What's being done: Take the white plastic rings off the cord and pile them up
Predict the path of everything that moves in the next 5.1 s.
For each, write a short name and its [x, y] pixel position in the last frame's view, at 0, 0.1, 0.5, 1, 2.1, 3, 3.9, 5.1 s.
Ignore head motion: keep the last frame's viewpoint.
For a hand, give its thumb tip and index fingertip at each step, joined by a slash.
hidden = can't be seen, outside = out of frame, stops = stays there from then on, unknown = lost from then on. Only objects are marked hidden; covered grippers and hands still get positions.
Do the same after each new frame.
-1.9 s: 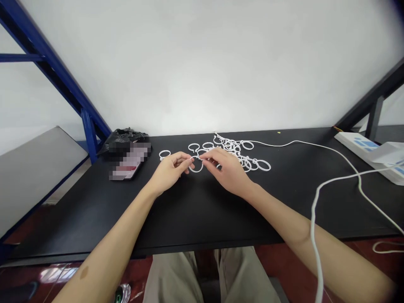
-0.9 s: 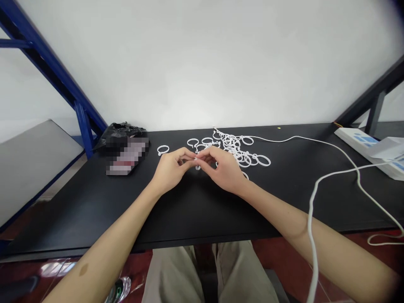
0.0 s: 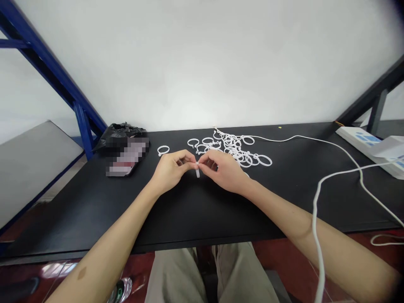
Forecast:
white plastic ring: [198, 170] [197, 171] [198, 165] [163, 157] [160, 162] stops
white plastic ring: hidden hidden hidden [213, 152] [197, 153] [195, 160] [188, 159] [193, 161]
white plastic ring: hidden hidden hidden hidden [200, 156] [201, 163] [213, 157] hidden
left hand: [198, 164]/[195, 165] [198, 164]/[195, 167] [197, 159]/[195, 160] [169, 153]/[167, 155] [192, 151]/[194, 158] [194, 156]/[195, 156] [187, 155]/[193, 151] [196, 160]/[197, 157]
right hand: [200, 166]/[200, 167] [199, 167]/[200, 168] [202, 160]/[200, 161] [213, 158]/[212, 156] [205, 160]/[201, 162] [206, 161]/[203, 162] [207, 150]/[209, 149] [197, 165]/[197, 160]

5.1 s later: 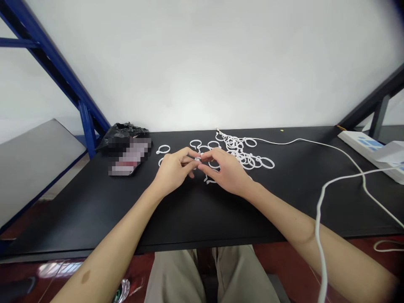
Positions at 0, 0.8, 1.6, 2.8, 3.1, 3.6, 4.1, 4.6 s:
white plastic ring: [196, 162] [200, 165] [200, 164] [171, 149] [168, 156] [165, 156] [161, 156] [161, 156]
white plastic ring: [212, 176] [212, 176] [212, 176] [212, 176] [213, 176] [213, 172] [207, 162] [205, 158]
left hand: [200, 161]/[200, 158] [201, 162]/[196, 163] [204, 158]/[200, 158] [176, 149]/[177, 146] [171, 156]/[172, 156] [170, 156]/[168, 152] [202, 163]/[205, 159] [205, 161]/[203, 159]
right hand: [201, 166]/[201, 161] [203, 164]/[199, 161] [205, 160]/[202, 158] [205, 172]/[207, 163] [208, 167]/[209, 168] [205, 176]/[210, 174] [203, 163]/[204, 163] [203, 161]/[204, 158]

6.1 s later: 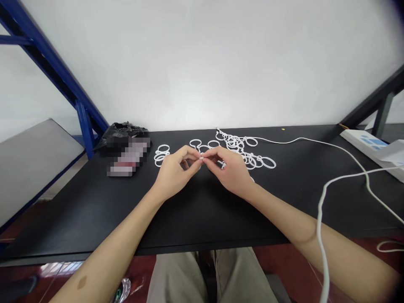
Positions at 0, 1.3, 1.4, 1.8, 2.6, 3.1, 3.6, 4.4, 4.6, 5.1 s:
white plastic ring: [201, 158] [170, 153] [169, 154] [166, 156] hidden hidden hidden hidden hidden hidden
white plastic ring: hidden hidden hidden [204, 164] [195, 159] [195, 159] [202, 165] [205, 169] [205, 168] [203, 165]
left hand: [203, 160]/[201, 159] [180, 154]/[180, 154] [185, 155]/[186, 156] [200, 167]/[206, 164] [197, 154]/[195, 156] [197, 157]/[199, 154] [201, 161]/[202, 158] [203, 163]/[202, 163] [203, 163]/[202, 162] [204, 161]/[203, 158]
right hand: [205, 160]/[202, 158] [212, 167]/[206, 166] [212, 168]/[203, 166] [206, 165]/[196, 166] [204, 164]/[200, 161] [205, 158]/[204, 153] [204, 160]/[200, 157] [203, 162]/[202, 162] [203, 162]/[202, 162] [204, 159]/[203, 158]

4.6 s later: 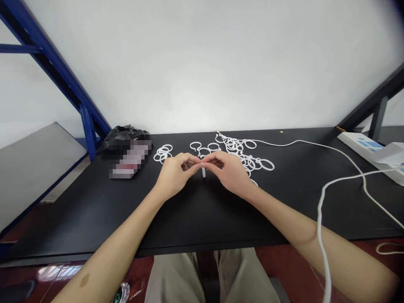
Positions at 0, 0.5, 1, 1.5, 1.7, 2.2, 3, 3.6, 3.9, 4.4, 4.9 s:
white plastic ring: [204, 170] [202, 166] [174, 156] [172, 157] [172, 157] [172, 157] [172, 157] [172, 157] [172, 157] hidden hidden
white plastic ring: [204, 151] [204, 151] [204, 151] [205, 154] [206, 164] [201, 163] [202, 169] [203, 170] [201, 167] [175, 154] hidden
white plastic ring: [195, 146] [195, 146] [195, 146] [195, 146] [195, 146] [195, 146] [195, 146] [195, 146] [195, 146] [199, 151] [203, 155]
left hand: [203, 164]/[201, 164] [203, 163]/[202, 160] [177, 156]/[180, 153] [189, 161]/[191, 159] [198, 167]/[202, 162] [202, 163]/[202, 159] [202, 162]/[201, 162] [201, 165]/[202, 165] [204, 163]/[203, 162] [177, 153]/[179, 152] [188, 160]/[195, 155]
right hand: [203, 164]/[202, 164] [203, 161]/[202, 160] [209, 160]/[206, 161] [208, 165]/[202, 158] [207, 170]/[203, 170] [203, 163]/[206, 160] [204, 163]/[201, 161] [204, 164]/[203, 165] [204, 163]/[203, 162] [200, 153]/[189, 143] [202, 163]/[199, 162]

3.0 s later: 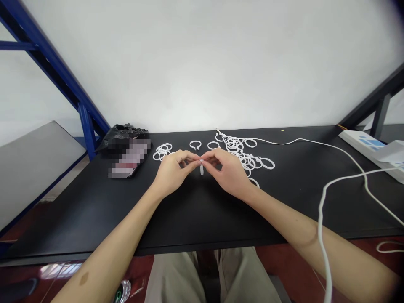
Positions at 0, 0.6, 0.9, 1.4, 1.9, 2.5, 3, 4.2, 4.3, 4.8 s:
white plastic ring: [201, 167] [203, 169] [201, 166] [174, 153] hidden hidden hidden hidden hidden hidden
white plastic ring: [195, 144] [195, 144] [195, 144] [199, 149] [203, 154] [202, 159] [203, 167] [178, 157] hidden hidden
white plastic ring: [213, 145] [213, 145] [213, 145] [213, 145] [213, 145] [213, 145] [213, 145] [214, 149] [214, 152] [201, 159]
left hand: [202, 161]/[201, 161] [201, 164]/[202, 164] [203, 162]/[203, 161] [176, 152]/[179, 151] [188, 159]/[195, 153] [200, 159]/[200, 159] [199, 160]/[198, 164] [180, 160]/[182, 159] [180, 160]/[183, 160] [197, 160]/[199, 158]
right hand: [204, 162]/[201, 160] [204, 163]/[203, 164] [204, 161]/[202, 161] [200, 152]/[189, 141] [202, 162]/[199, 160] [207, 162]/[201, 157] [206, 161]/[200, 161] [213, 157]/[210, 157] [214, 156]/[209, 159] [204, 159]/[198, 160]

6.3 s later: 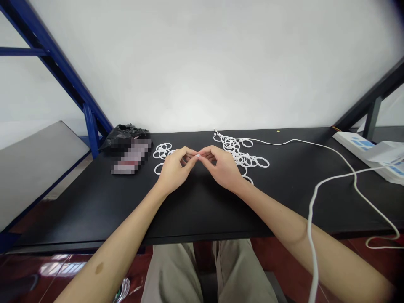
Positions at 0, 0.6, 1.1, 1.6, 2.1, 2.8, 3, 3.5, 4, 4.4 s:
white plastic ring: [198, 157] [196, 164] [196, 165] [196, 164] [175, 155] [175, 158] hidden hidden hidden hidden
white plastic ring: hidden hidden hidden hidden hidden [229, 155] [226, 159] [209, 157] [205, 163] [203, 169]
left hand: [197, 156]/[198, 157] [199, 158]/[196, 161] [197, 158]/[196, 161] [198, 158]/[197, 160] [178, 154]/[176, 157] [183, 154]/[185, 157] [187, 156]/[188, 160] [197, 165]/[200, 158] [198, 160]/[198, 159] [199, 160]/[199, 161]
right hand: [200, 157]/[198, 156] [200, 158]/[196, 156] [199, 158]/[197, 158] [199, 157]/[198, 157] [219, 143]/[216, 142] [225, 158]/[224, 157] [225, 163]/[222, 163] [213, 154]/[213, 155] [208, 157]/[207, 157] [199, 163]/[199, 162]

